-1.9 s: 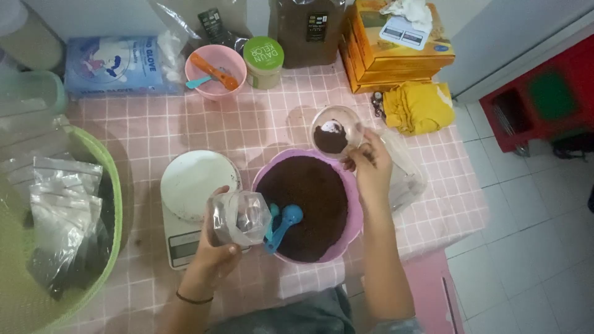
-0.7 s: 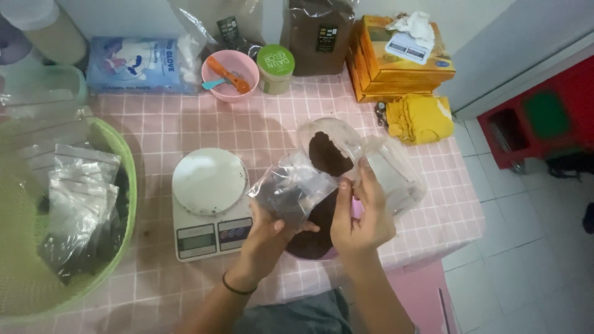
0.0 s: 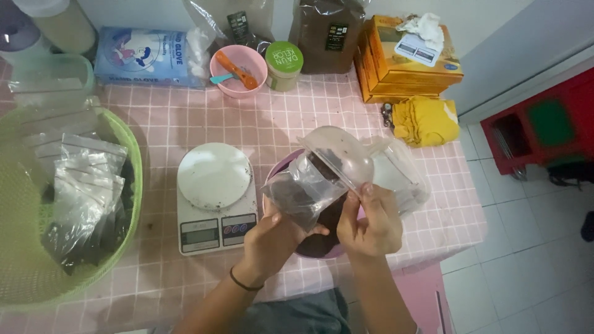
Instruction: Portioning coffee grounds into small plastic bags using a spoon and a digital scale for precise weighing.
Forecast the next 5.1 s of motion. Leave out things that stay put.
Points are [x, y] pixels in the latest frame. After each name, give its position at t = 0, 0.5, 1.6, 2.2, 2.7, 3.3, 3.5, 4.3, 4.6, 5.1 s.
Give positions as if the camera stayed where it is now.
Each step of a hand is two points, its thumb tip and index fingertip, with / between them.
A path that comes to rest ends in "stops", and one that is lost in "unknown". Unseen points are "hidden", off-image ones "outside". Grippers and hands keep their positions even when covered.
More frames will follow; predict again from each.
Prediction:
small clear plastic cup: [339, 160] [326, 170] [214, 179] [203, 181] stops
small zip bag of coffee grounds: [303, 190] [295, 195] [179, 213] [200, 216] [206, 242] [201, 232] [208, 241] [221, 233] [211, 229] [239, 226]
left hand: [284, 213]/[290, 189] [277, 212]/[290, 186] [194, 208]/[156, 191] [185, 241]/[177, 218] [193, 211]/[195, 212] [156, 218]/[189, 219] [173, 220]/[191, 232] [216, 244]/[206, 237] [184, 223]/[189, 230] [222, 228]/[204, 188]
right hand: [354, 187]/[367, 191] [359, 199]/[362, 200] [232, 194]/[229, 177] [231, 200]/[219, 208] [229, 232]/[216, 224] [226, 236]/[220, 228] [229, 243]/[223, 222] [230, 230]/[240, 227] [241, 228]/[232, 227] [277, 213]/[278, 205]

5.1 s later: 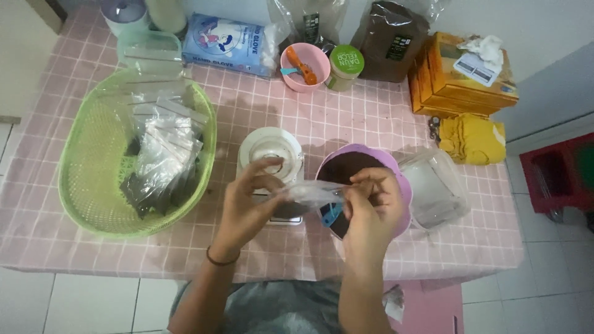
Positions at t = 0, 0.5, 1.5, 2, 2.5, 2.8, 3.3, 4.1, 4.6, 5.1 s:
small zip bag of coffee grounds: [308, 196] [296, 196] [305, 190] [297, 192] [295, 193] [293, 195] [290, 195] [285, 186] [286, 183] [292, 190]
left hand: [290, 196]/[281, 158] [289, 198]/[278, 179] [286, 193]/[270, 178] [288, 192]/[282, 189] [292, 199]/[284, 196] [286, 193]/[284, 192] [281, 189]/[278, 191] [264, 175]/[262, 173] [260, 169]/[259, 169] [269, 178]/[269, 182]
right hand: [345, 189]/[349, 181] [310, 180]/[314, 183] [336, 190]/[341, 180] [311, 197]/[314, 188] [308, 187]/[305, 186] [308, 194]/[302, 194] [301, 192]/[296, 199] [317, 178]/[315, 176] [313, 177]/[315, 176] [311, 186]/[313, 184]

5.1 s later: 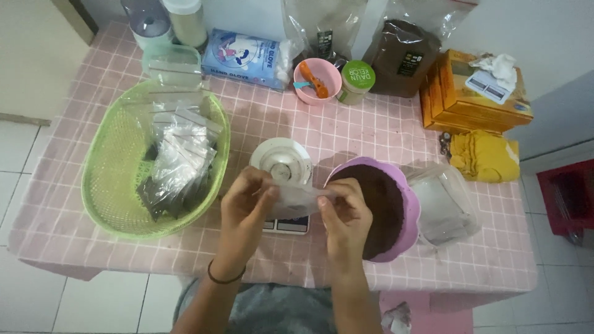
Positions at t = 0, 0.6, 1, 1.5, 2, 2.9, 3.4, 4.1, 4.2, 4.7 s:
small zip bag of coffee grounds: [299, 199] [296, 211] [310, 216] [306, 214] [305, 216] [297, 217] [299, 223] [308, 226] [303, 225] [299, 233]
left hand: [276, 187]/[277, 190] [277, 191]/[281, 198] [303, 211]/[298, 203] [298, 207]/[299, 205] [300, 210]/[300, 207] [292, 208]/[289, 208] [297, 217]/[293, 213] [301, 216]/[297, 215] [297, 213]/[294, 212] [302, 253]/[303, 223]
right hand: [317, 196]/[319, 194] [309, 207]/[314, 205] [328, 206]/[330, 204] [312, 211]/[319, 209] [312, 206]/[317, 207] [308, 209]/[315, 210] [307, 215]/[314, 216] [309, 221]/[318, 219] [309, 221]/[318, 220] [327, 217]/[331, 221]

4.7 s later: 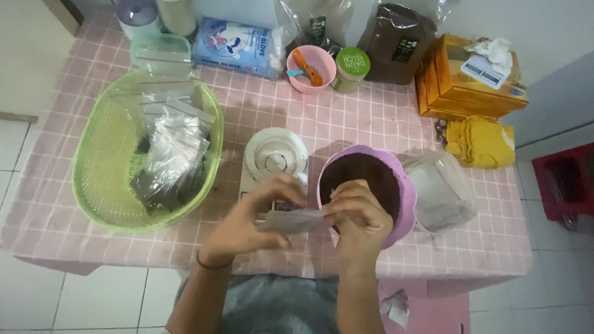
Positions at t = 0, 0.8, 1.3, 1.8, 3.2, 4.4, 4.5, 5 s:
small zip bag of coffee grounds: [295, 221] [306, 222] [327, 219] [332, 208] [308, 206] [290, 198] [291, 198] [274, 187]
left hand: [298, 240]/[299, 211] [310, 219]/[319, 214] [313, 226]/[315, 225] [315, 220]/[312, 225] [303, 193]/[298, 194] [237, 165]/[253, 168] [239, 167]/[247, 167] [220, 171]/[216, 159]
right hand: [323, 205]/[326, 208] [286, 239]/[284, 219] [306, 224]/[304, 224] [313, 206]/[315, 223] [330, 180]/[322, 192] [334, 172]/[325, 180] [334, 172]/[325, 180] [359, 180]/[334, 183]

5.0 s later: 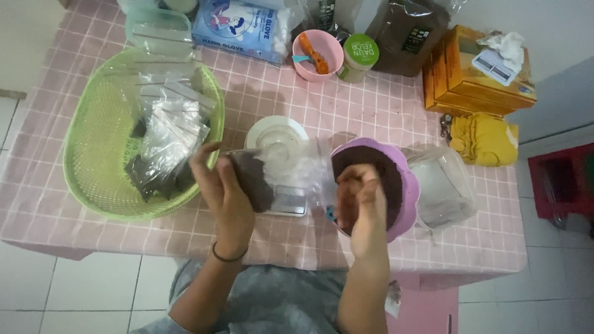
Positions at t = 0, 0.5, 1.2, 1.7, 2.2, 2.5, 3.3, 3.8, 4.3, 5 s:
small zip bag of coffee grounds: [277, 179] [276, 174] [254, 155] [159, 155] stops
blue measuring scoop: [350, 195] [350, 195] [350, 195] [350, 195] [350, 195] [350, 195] [350, 195] [350, 198] [346, 193] [367, 160]
left hand: [221, 161]/[218, 148] [215, 162]/[191, 149] [227, 160]/[191, 140] [123, 170]/[76, 155] [197, 184]/[202, 139] [277, 189]/[284, 158] [340, 201]/[346, 195] [336, 198]/[345, 194] [350, 201]/[356, 183] [365, 162]/[369, 160]
right hand: [369, 177]/[339, 178] [324, 190]/[317, 216] [246, 178]/[252, 170] [160, 191]/[179, 185] [219, 166]/[211, 154] [354, 175]/[314, 144] [345, 215]/[348, 201] [340, 215]/[342, 204] [354, 198]/[355, 192] [351, 197]/[347, 189]

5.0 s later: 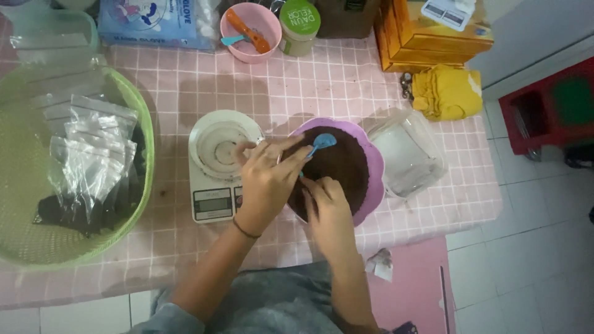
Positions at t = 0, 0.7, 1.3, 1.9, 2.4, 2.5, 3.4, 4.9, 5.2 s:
blue measuring scoop: [316, 147] [319, 156] [308, 154] [302, 155] [299, 148] [305, 152] [298, 152] [300, 158] [296, 161]
small turquoise spoon: [302, 175] [352, 182] [342, 160] [327, 165] [335, 164] [303, 169] [309, 168] [286, 174] [331, 166]
left hand: [308, 153]/[312, 150] [312, 162]/[312, 154] [289, 155]/[287, 159] [274, 156]/[279, 158] [267, 153]/[269, 156] [271, 154]/[272, 157] [266, 154]/[269, 155] [261, 159]/[266, 161] [264, 161]/[265, 161]
right hand: [305, 190]/[301, 183] [351, 183]/[351, 172] [338, 190]/[337, 182] [321, 191]/[318, 184] [327, 194]/[326, 187] [304, 200]/[298, 196] [308, 199]/[302, 193] [297, 203]/[288, 194] [325, 189]/[322, 181]

